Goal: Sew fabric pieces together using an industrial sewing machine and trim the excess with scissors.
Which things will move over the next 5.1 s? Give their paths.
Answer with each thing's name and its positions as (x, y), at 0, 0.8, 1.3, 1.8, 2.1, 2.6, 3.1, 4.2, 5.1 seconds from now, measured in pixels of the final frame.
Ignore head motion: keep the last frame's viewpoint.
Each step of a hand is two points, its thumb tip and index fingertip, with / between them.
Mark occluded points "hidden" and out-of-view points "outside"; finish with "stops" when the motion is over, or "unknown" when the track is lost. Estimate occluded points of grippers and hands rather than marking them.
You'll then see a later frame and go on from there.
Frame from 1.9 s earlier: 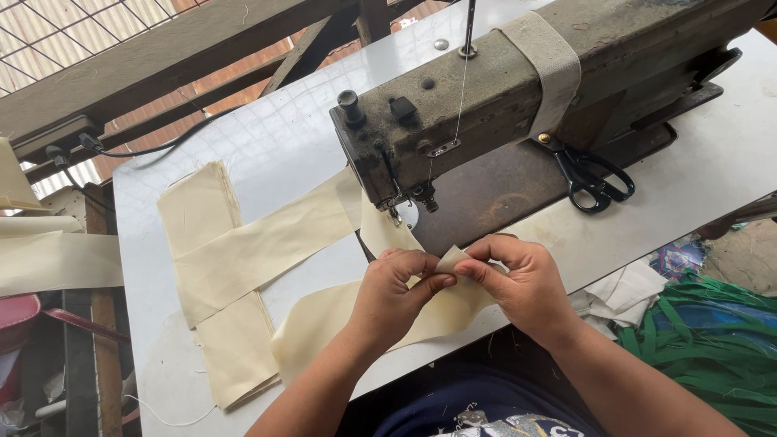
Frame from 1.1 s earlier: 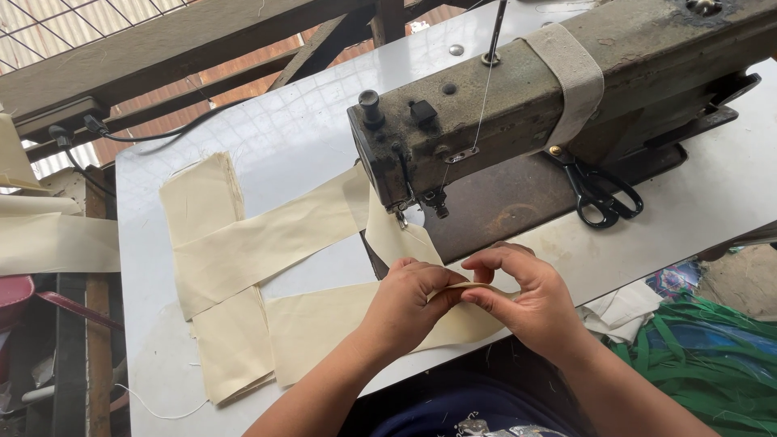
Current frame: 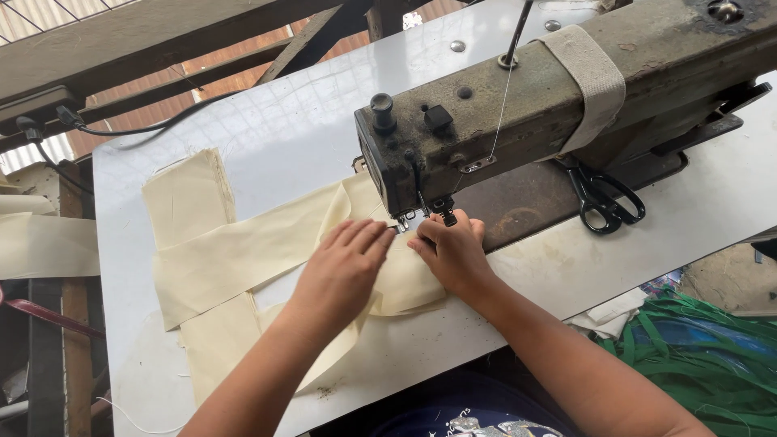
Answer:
cream fabric strips held together: (391, 282) (363, 271) (361, 267) (352, 257) (352, 265) (359, 258) (355, 261) stops
left hand: (381, 265)/(387, 238) (411, 306)/(407, 257) (401, 299)/(411, 260) (399, 307)/(402, 246) (399, 320)/(404, 254) (408, 320)/(407, 258) (413, 305)/(405, 254) (411, 323)/(413, 270) (402, 291)/(400, 252)
right hand: (418, 243)/(419, 244) (431, 349)/(423, 314) (417, 347)/(418, 303) (388, 332)/(396, 300) (402, 332)/(410, 310) (431, 318)/(440, 299) (425, 316)/(419, 288) (415, 273)/(408, 240) (429, 269)/(420, 249)

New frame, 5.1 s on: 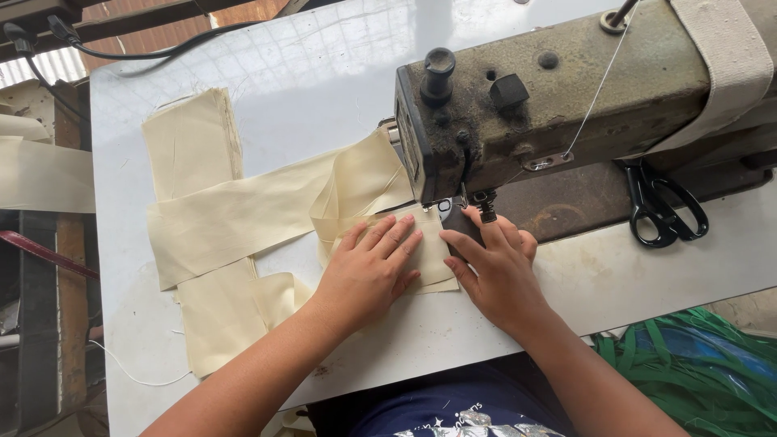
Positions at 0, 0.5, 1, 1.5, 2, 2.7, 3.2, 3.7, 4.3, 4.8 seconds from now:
cream fabric strips held together: (370, 243) (372, 245) (382, 272) (390, 281) (391, 260) (399, 293) (395, 315) (430, 300) (465, 302) (512, 366)
left hand: (416, 276)/(419, 234) (415, 276)/(420, 235) (418, 248)/(417, 220) (433, 243)/(426, 238) (403, 240)/(399, 231) (376, 240)/(378, 235) (403, 278)/(389, 279) (412, 281)/(420, 254) (522, 311)/(519, 240) (564, 316)/(542, 303)
right hand: (449, 256)/(442, 234) (431, 216)/(446, 208) (436, 232)/(437, 232) (453, 235)/(441, 227) (446, 233)/(440, 231) (453, 248)/(437, 235) (430, 305)/(448, 231) (549, 249)/(537, 252) (575, 275)/(553, 270) (570, 325)/(563, 316)

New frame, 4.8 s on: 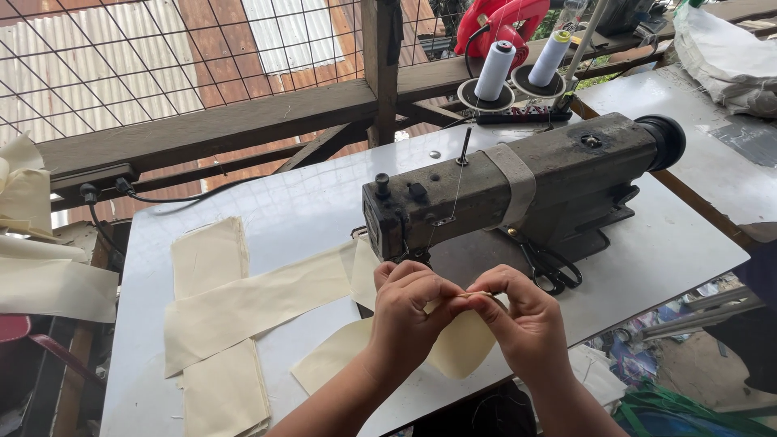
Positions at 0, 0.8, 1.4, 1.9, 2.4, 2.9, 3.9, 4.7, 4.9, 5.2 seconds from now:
cream fabric strips held together: (452, 340) (458, 334) (455, 332) (464, 339) (454, 312) (368, 340) (352, 349) (334, 322) stops
left hand: (473, 300)/(462, 299) (466, 302)/(463, 301) (471, 309)/(470, 305) (456, 319)/(449, 296) (426, 298)/(421, 299) (347, 312)/(361, 294) (348, 332)/(345, 320) (395, 355)/(402, 319) (387, 356)/(401, 321) (383, 357)/(402, 329)
right hand: (473, 298)/(472, 299) (492, 291)/(479, 288) (493, 301)/(481, 287) (507, 277)/(503, 283) (532, 272)/(527, 278) (428, 299)/(425, 298) (364, 309)/(346, 298) (425, 378)/(414, 354) stops

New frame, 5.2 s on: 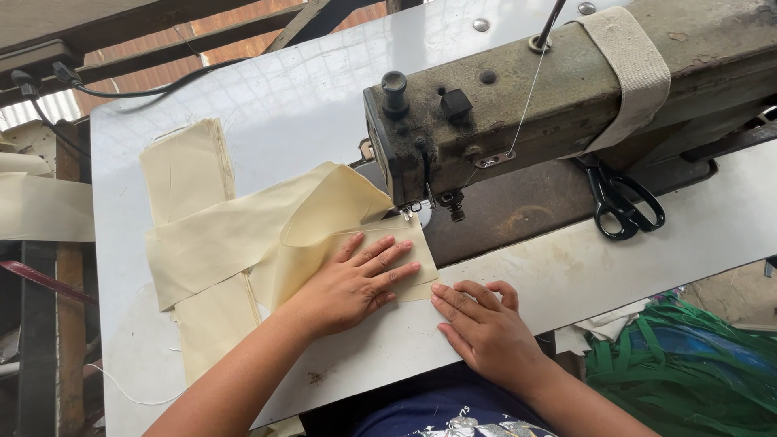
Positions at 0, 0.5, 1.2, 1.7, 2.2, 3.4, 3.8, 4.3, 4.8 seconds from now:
left hand: (394, 295)/(418, 266) (394, 297)/(418, 265) (402, 295)/(415, 253) (403, 281)/(415, 250) (403, 286)/(414, 249) (404, 291)/(419, 252) (394, 279)/(414, 247) (401, 276)/(412, 239) (402, 275)/(411, 239)
right hand: (441, 323)/(433, 297) (421, 269)/(418, 232) (422, 268)/(417, 231) (435, 316)/(424, 291) (431, 309)/(427, 277) (426, 287)/(424, 255) (427, 287)/(424, 254) (427, 282)/(423, 253) (432, 305)/(428, 269)

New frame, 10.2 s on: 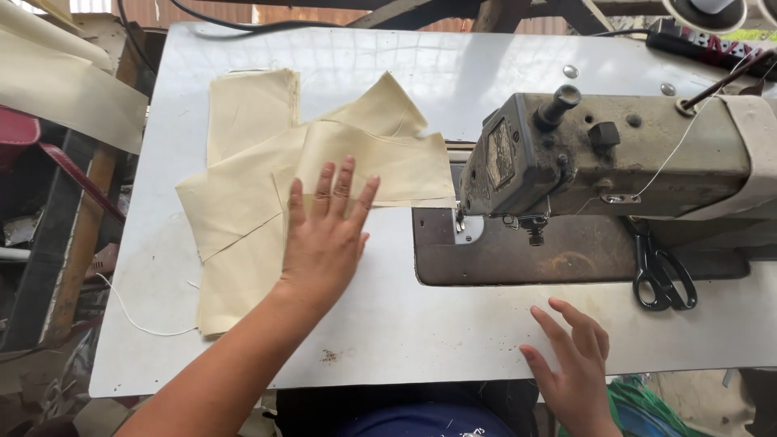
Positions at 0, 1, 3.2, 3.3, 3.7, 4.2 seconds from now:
cream fabric strips held together: (358, 164) (385, 172) (370, 159) (368, 151) (377, 123) (373, 133)
long cream fabric strip: (249, 194) (234, 185) (256, 183) stops
black tailor scissors: (651, 261) hidden hidden hidden (625, 268) (580, 314)
left hand: (367, 227)/(377, 172) (400, 135)/(406, 136) (411, 219)/(405, 172) (405, 228)/(396, 181) (422, 185)/(448, 170) (431, 198)/(428, 194)

